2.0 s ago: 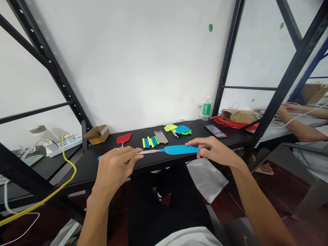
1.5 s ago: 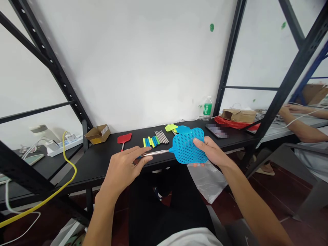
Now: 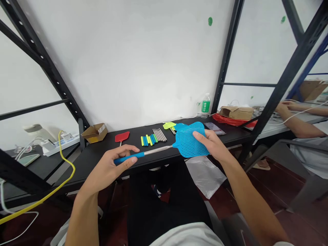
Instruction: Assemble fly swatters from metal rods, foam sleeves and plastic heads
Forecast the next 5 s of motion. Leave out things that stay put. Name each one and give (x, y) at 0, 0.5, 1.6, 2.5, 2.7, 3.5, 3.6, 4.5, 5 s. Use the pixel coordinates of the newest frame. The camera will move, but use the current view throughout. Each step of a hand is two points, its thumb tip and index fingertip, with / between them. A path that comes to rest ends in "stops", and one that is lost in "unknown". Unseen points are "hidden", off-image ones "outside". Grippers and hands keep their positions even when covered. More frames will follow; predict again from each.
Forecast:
blue fly swatter: (163, 148) (109, 135) (115, 148) stops
metal rod: hidden hidden hidden hidden hidden (174, 139) (172, 141) (169, 140) (168, 142)
left hand: (135, 158)/(137, 154) (108, 150)/(112, 146) (142, 153)/(139, 148) (146, 156)/(141, 149) (146, 155)/(141, 149) (146, 155)/(142, 149) (145, 155)/(142, 149) (145, 155)/(142, 147) (144, 150)/(140, 146)
right hand: (194, 134)/(191, 140) (190, 136)/(185, 127) (182, 151)/(178, 144) (172, 145)/(176, 138) (170, 142)/(175, 136) (169, 157)/(172, 148) (166, 162)/(166, 152) (181, 147)/(179, 141) (177, 141)/(176, 138)

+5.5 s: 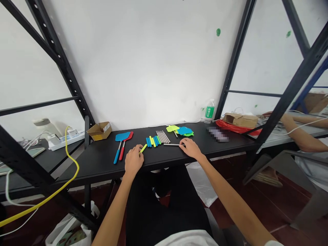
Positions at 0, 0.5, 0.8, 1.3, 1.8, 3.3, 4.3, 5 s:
yellow foam sleeve: (143, 148) (151, 152) (159, 154) stops
metal rod: (172, 145) (172, 149) (174, 154) (173, 151) (173, 149) (173, 151) (174, 151) (176, 150)
left hand: (140, 153)/(143, 149) (145, 155)/(150, 153) (153, 155)/(157, 154) stops
right hand: (181, 145)/(180, 145) (184, 148)/(180, 148) (184, 148)/(180, 148) (185, 149)/(182, 148) (185, 149)/(182, 149) (183, 149)/(182, 149) (184, 149)/(182, 148) (194, 143)/(192, 141)

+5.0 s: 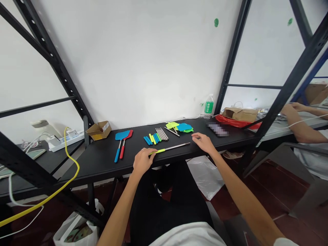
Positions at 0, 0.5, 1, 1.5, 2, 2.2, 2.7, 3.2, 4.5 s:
right hand: (194, 139)/(192, 137) (189, 143)/(187, 142) (194, 140)/(193, 140) (185, 144)/(183, 143) (196, 140)/(195, 139) (193, 141)/(191, 141) (185, 143)/(183, 142) (197, 140)/(195, 139) (182, 140)/(179, 134)

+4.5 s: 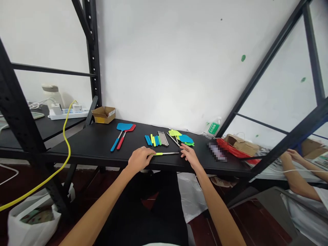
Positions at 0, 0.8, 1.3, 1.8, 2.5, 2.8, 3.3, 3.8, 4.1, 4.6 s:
yellow-green plastic swatter head: (175, 133) (173, 134) (174, 133) (190, 149) (188, 154) stops
right hand: (182, 151)/(180, 144) (176, 134)/(177, 133) (177, 131)/(177, 131) (195, 149)/(194, 153) (194, 155)/(192, 150) (192, 155)/(190, 151) (190, 154)/(190, 151) (186, 154)/(189, 150) (186, 155)/(186, 152) (187, 156)/(186, 152)

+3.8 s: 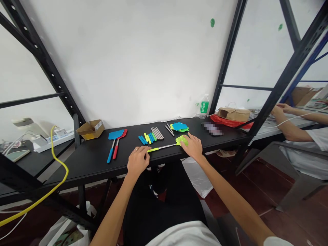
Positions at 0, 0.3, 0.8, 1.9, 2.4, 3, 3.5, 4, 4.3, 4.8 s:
right hand: (182, 141)/(183, 136) (182, 142)/(182, 139) (183, 143)/(182, 139) (183, 143)/(182, 141) (184, 143)/(182, 141) (182, 144)/(183, 144) (182, 143)/(185, 146) (182, 143)/(182, 141) (182, 143)/(183, 143) (183, 143)/(183, 143)

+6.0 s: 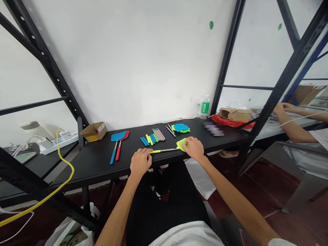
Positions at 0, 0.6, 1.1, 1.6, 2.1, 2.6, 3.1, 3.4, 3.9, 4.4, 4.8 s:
right hand: (184, 144)/(186, 146) (184, 144)/(186, 146) (185, 144)/(186, 145) (185, 144)/(186, 146) (185, 144)/(186, 144) (185, 144)/(186, 144) (185, 144)/(185, 144) (185, 144)/(185, 144) (183, 145)/(181, 143) (176, 150)/(178, 144) (174, 150)/(175, 146)

